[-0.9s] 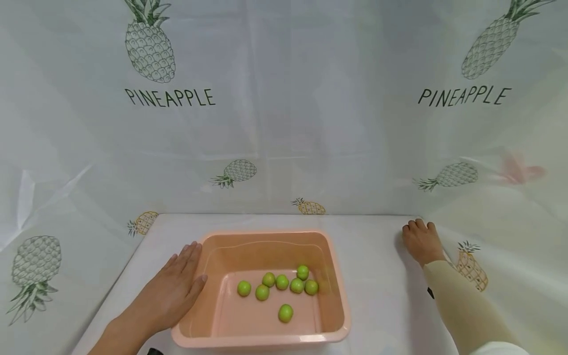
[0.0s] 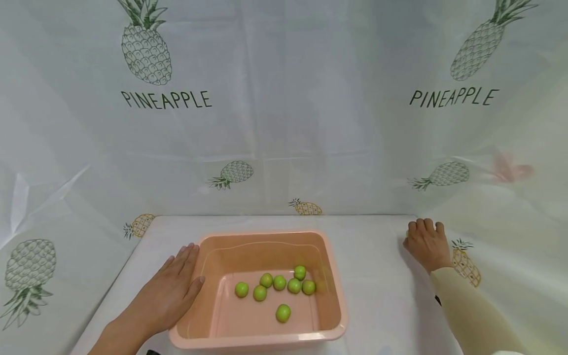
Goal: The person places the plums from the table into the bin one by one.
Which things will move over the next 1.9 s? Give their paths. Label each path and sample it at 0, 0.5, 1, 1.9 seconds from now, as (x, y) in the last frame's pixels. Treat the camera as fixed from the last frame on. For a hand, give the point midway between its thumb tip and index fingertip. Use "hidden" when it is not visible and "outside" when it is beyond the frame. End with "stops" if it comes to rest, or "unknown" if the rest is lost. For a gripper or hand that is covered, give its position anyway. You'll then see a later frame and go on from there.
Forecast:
green plum: hidden (391, 223) (364, 221) (299, 306)
right hand: (420, 240) (400, 226) (371, 223) (311, 281)

